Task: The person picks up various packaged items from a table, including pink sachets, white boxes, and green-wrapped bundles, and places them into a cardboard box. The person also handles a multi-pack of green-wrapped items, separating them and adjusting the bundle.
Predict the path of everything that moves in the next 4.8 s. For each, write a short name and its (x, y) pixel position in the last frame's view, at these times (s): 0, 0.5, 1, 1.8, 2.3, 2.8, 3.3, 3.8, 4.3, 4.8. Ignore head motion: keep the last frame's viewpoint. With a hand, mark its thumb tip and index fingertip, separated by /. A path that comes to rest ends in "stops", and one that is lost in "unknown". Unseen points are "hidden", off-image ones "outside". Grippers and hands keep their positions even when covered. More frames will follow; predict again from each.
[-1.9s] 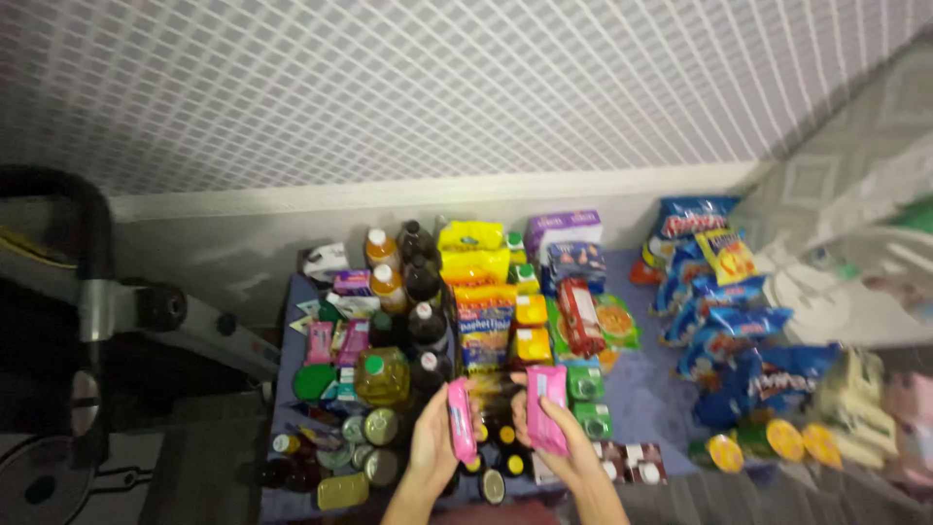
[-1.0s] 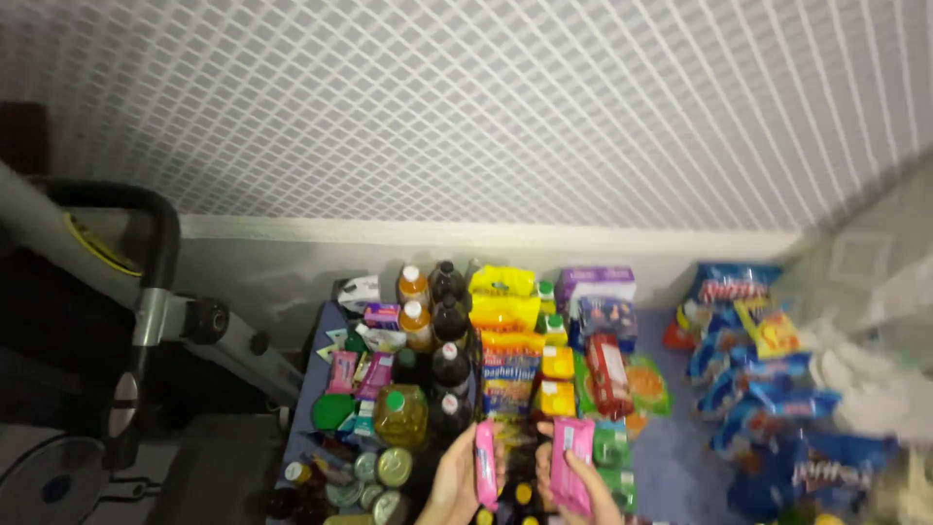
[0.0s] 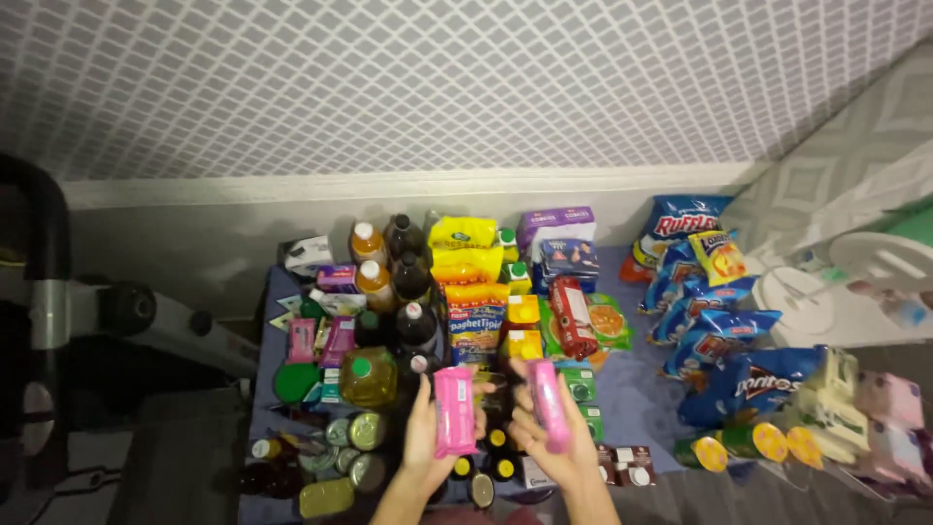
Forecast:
pink soap sachet: (453, 411) (467, 385) (471, 383) (452, 406) (451, 407) (455, 409) (452, 409) (471, 400) (475, 399) (490, 427)
pink soap sachet: (548, 405) (518, 398) (535, 394) (547, 414) (548, 416) (549, 419) (546, 417) (531, 410) (540, 414) (559, 424)
left hand: (424, 381)/(472, 373) (463, 396)/(456, 375) (463, 394)/(454, 376) (442, 387)/(481, 380) (444, 389)/(483, 382) (446, 388)/(486, 384) (445, 389)/(481, 383) (458, 391)/(474, 378) (480, 419)/(475, 381) (474, 429)/(486, 425)
right hand: (561, 383)/(520, 368) (521, 412)/(525, 388) (535, 405)/(550, 373) (559, 386)/(511, 372) (562, 391)/(515, 376) (563, 392)/(516, 377) (560, 390)/(513, 375) (539, 411)/(535, 373) (536, 430)/(546, 387) (558, 433)/(569, 428)

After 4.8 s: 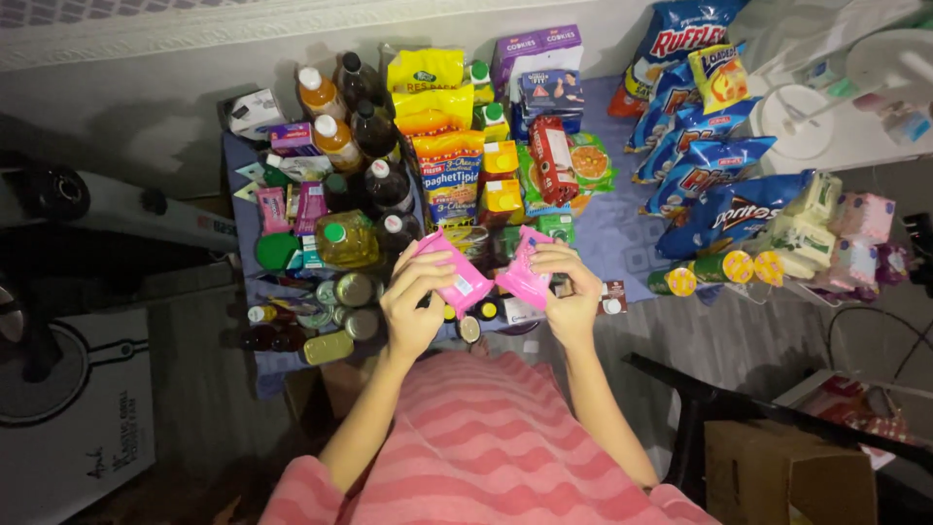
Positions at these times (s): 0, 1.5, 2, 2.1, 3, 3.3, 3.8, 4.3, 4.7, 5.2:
pink soap sachet: (456, 277) (594, 301) (639, 377) (662, 395) (781, 497) hidden hidden hidden (721, 460) (742, 474)
pink soap sachet: (528, 268) (641, 333) (661, 422) (679, 435) (787, 519) outside (765, 489) (761, 480) (774, 490) (768, 491)
left hand: (440, 281)/(451, 276) (632, 324)/(630, 277) (688, 410)/(698, 376) (715, 420)/(723, 400) outside/(866, 524) outside/(878, 521) (848, 509)/(840, 503) (810, 490)/(803, 482) (764, 475)/(761, 468) (787, 487)/(794, 485)
right hand: (527, 277)/(537, 271) (657, 339)/(686, 309) (714, 425)/(730, 410) (740, 444)/(755, 430) outside outside (823, 500)/(810, 498) (831, 491)/(815, 493) (830, 499)/(830, 504) (812, 505)/(826, 507)

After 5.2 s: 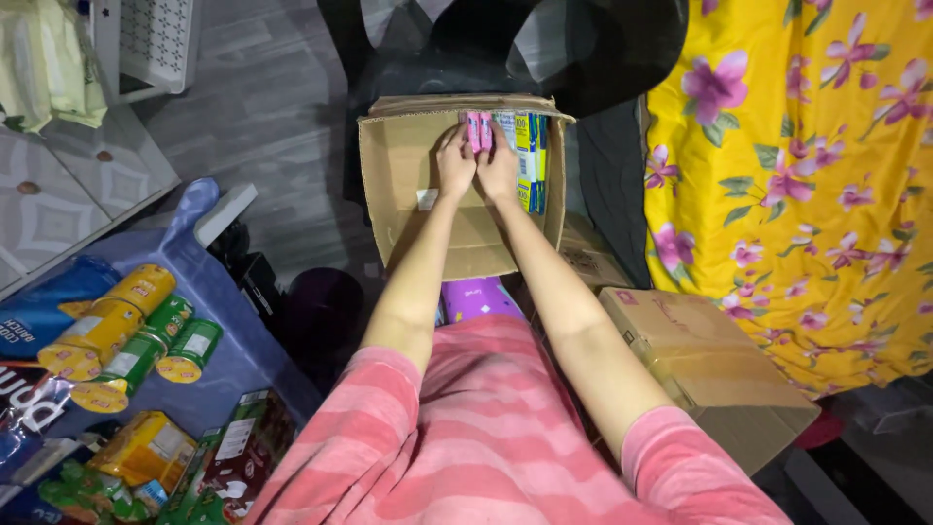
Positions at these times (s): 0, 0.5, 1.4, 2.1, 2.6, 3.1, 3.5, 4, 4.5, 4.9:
left hand: (468, 137)/(468, 114) (465, 187)/(461, 166) outside outside outside outside outside outside outside outside
right hand: (482, 139)/(489, 103) (482, 197)/(484, 165) outside outside outside outside outside outside outside outside

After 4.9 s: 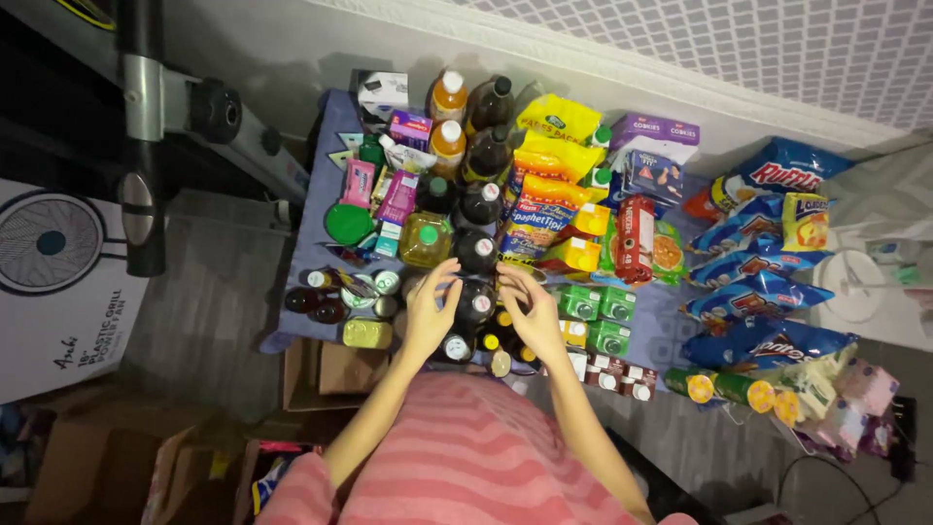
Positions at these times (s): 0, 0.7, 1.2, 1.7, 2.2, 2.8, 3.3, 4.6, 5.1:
white Sensodyne toothpaste box: (388, 239) (388, 239) (388, 239) hidden hidden (378, 243) (420, 250) (506, 270) (513, 279)
white Sensodyne toothpaste box: hidden hidden hidden hidden hidden hidden (437, 281) (588, 297) (575, 300)
left hand: (458, 282)/(454, 261) (439, 285)/(432, 270) (353, 241)/(348, 227) (388, 250)/(395, 210) (384, 249)/(396, 212) (382, 263)/(380, 213) (428, 273)/(407, 208) (501, 272)/(500, 255) (515, 293)/(503, 250)
right hand: (503, 292)/(501, 269) (505, 290)/(500, 274) (406, 258)/(404, 249) (404, 251)/(400, 241) (405, 253)/(400, 242) (402, 268)/(406, 225) (415, 299)/(434, 231) (565, 291)/(577, 272) (571, 308)/(585, 269)

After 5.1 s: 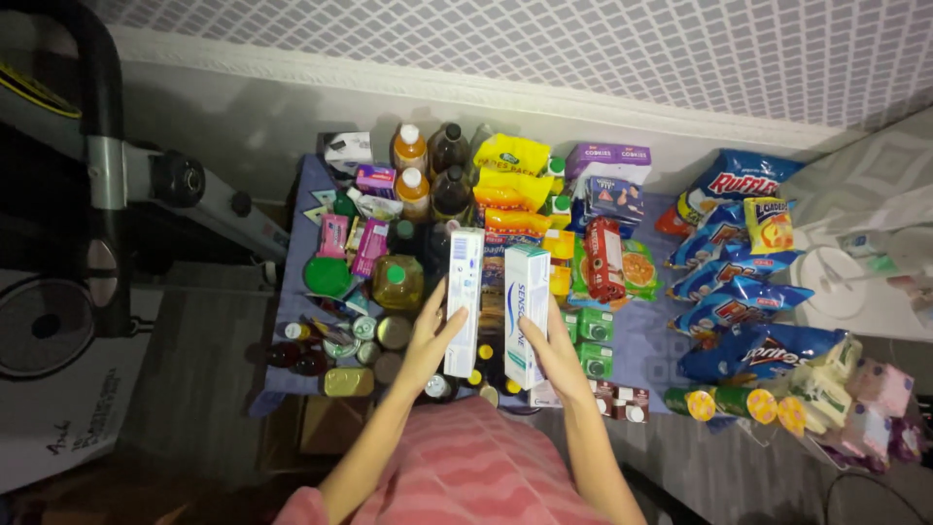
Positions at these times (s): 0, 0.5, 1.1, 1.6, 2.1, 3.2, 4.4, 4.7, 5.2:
white Sensodyne toothpaste box: (464, 302) (464, 299) (459, 312) (474, 316) (529, 341) (609, 402) outside outside outside
white Sensodyne toothpaste box: (526, 315) (522, 307) (521, 314) (540, 328) (629, 361) (696, 465) outside outside outside
left hand: (465, 314)/(452, 276) (467, 311)/(458, 278) (463, 312)/(465, 288) (476, 308)/(485, 299) (538, 333)/(540, 319) (618, 413)/(628, 384) outside outside outside
right hand: (521, 323)/(534, 285) (517, 319)/(531, 279) (515, 319)/(531, 283) (537, 327)/(540, 302) (632, 348)/(585, 339) (646, 460)/(669, 438) outside outside outside

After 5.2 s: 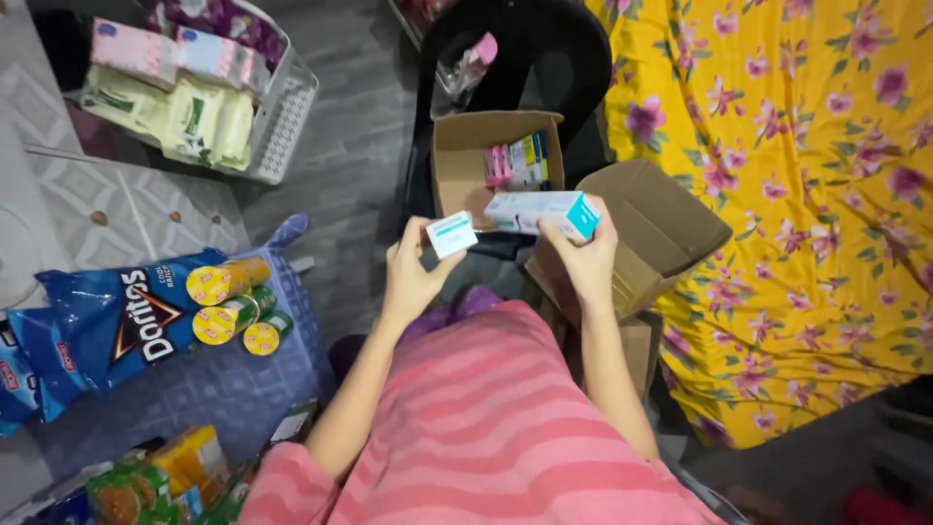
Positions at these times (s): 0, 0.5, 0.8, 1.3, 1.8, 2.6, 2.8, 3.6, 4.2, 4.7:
white Sensodyne toothpaste box: (450, 236) (483, 162) (489, 173) (489, 176) (495, 177) (481, 222) (498, 213) (506, 216) stops
white Sensodyne toothpaste box: (541, 214) (527, 147) (514, 158) (509, 184) (504, 188) (510, 161) stops
left hand: (460, 250)/(440, 229) (489, 175)/(472, 158) (488, 187)/(479, 165) (492, 190)/(476, 169) (495, 191)/(483, 169) (499, 211)/(497, 212) (509, 217)/(511, 211) (471, 210)/(462, 221) (487, 221)/(483, 215) (484, 228)/(479, 217)
right hand: (543, 223)/(564, 204) (524, 179)/(539, 158) (508, 196)/(501, 173) (519, 219)/(519, 202) (510, 212)/(509, 214) (524, 226)/(520, 222) (513, 222)/(508, 207) (500, 214)/(506, 216) (500, 210)/(504, 206) (501, 202)/(502, 200)

